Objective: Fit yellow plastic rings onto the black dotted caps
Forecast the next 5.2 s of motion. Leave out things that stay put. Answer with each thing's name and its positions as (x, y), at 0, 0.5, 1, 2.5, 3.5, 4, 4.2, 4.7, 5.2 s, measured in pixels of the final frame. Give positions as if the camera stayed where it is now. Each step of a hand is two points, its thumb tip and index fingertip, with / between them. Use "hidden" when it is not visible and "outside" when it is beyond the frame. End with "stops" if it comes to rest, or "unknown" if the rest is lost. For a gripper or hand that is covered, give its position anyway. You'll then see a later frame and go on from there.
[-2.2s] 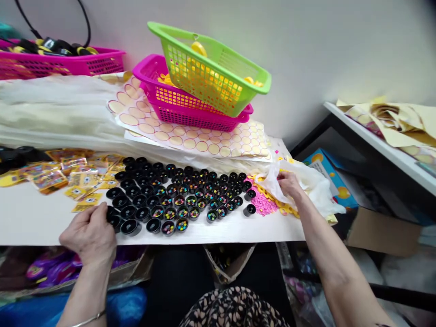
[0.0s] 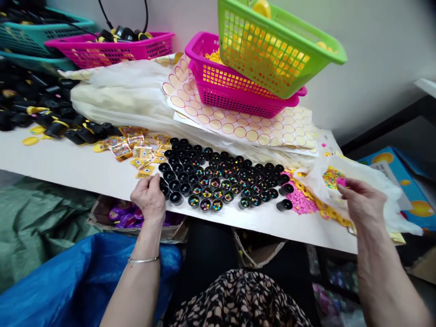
small pink scoop: (341, 183) (337, 177) (333, 171) (192, 187) (289, 176) (326, 171) (332, 171) (307, 170) (190, 188)
left hand: (157, 176)/(159, 176) (157, 176)/(159, 177) (157, 176)/(158, 176) (156, 179)/(159, 182) (163, 184)/(152, 177) unknown
right hand: (336, 185)/(341, 181) (315, 178)/(317, 178) (329, 174)/(335, 171) (193, 189)/(191, 192) unknown

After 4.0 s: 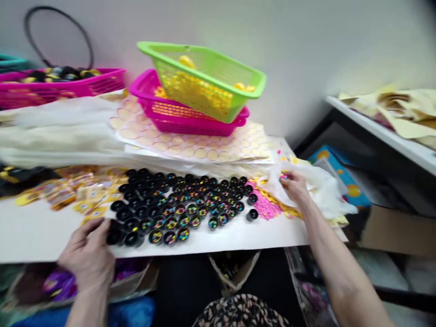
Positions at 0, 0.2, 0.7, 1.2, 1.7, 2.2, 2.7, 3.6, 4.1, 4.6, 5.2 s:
small pink scoop: (284, 177) (288, 176) (261, 183) (150, 225) (149, 226) (156, 210) (214, 197) (282, 181) (283, 179) (284, 177) (138, 241)
right hand: (279, 179)/(281, 176) (284, 177)/(286, 175) (257, 189)/(260, 180) (151, 228)/(146, 230) (149, 225)/(151, 230) (158, 212)/(154, 214) (163, 213)/(158, 219) (280, 182)/(279, 181) (278, 180)/(278, 177) (278, 182)/(283, 176) (145, 241)/(143, 246)

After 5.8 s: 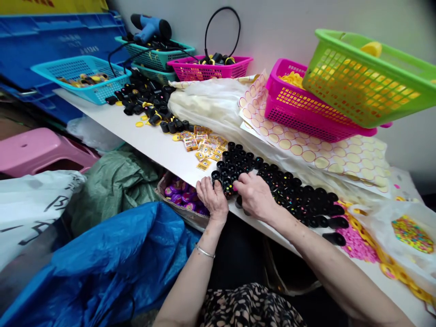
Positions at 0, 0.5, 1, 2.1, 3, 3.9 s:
small pink scoop: (292, 197) (355, 205) (305, 223) (270, 245) (279, 255) (273, 248)
left hand: (216, 183)/(210, 176) (231, 188)/(229, 186) (228, 197)/(225, 190) (235, 205)/(230, 192) (226, 196)/(230, 190) (227, 190)/(227, 194)
right hand: (240, 190)/(236, 192) (352, 210)/(358, 202) (314, 230)/(306, 217) (272, 253)/(265, 242) (283, 260)/(274, 250) (275, 251)/(268, 246)

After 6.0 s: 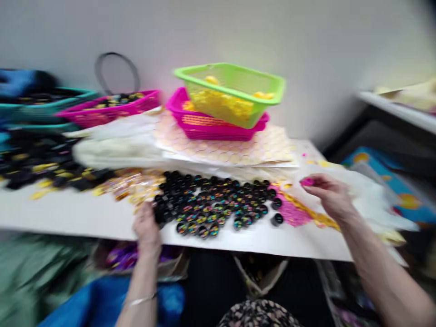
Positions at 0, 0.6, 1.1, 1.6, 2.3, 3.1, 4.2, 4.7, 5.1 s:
small pink scoop: (307, 183) (174, 209) (245, 194) (304, 181) (312, 180) (188, 194) hidden hidden (308, 180)
left hand: (145, 209)/(151, 205) (140, 215)/(152, 211) (141, 215)/(151, 211) (144, 212)/(150, 208) (147, 206)/(150, 201) (147, 212)/(152, 208) stops
right hand: (300, 189)/(302, 182) (177, 209)/(177, 213) (176, 211)/(179, 212) (296, 182)/(298, 179) (308, 183)/(312, 181) (190, 198)/(186, 198) unknown

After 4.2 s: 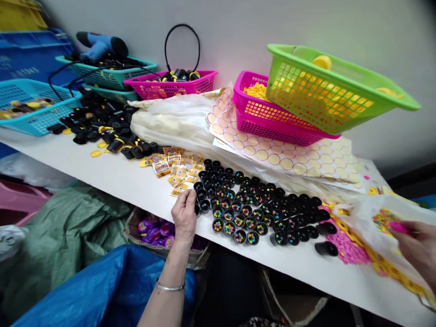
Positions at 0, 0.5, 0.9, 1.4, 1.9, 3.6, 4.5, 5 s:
small pink scoop: hidden hidden (392, 213) (252, 174) hidden (376, 205) (377, 209) (377, 211)

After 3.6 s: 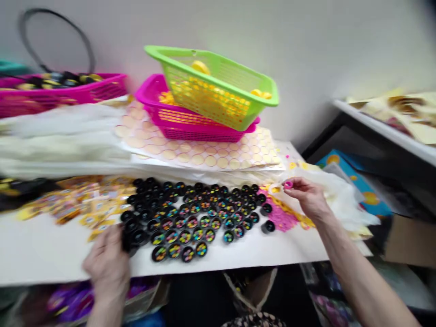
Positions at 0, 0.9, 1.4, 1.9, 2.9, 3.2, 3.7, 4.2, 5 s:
small pink scoop: (288, 184) (292, 185) (294, 186) (297, 187) (302, 188) (291, 191) (155, 211) hidden hidden
right hand: (284, 191)/(286, 185) (163, 197)/(163, 198) (291, 187)/(290, 184) (296, 188)/(292, 187) (299, 191)/(296, 189) (288, 198)/(289, 189) (158, 216)/(154, 217) (146, 222)/(148, 222) unknown

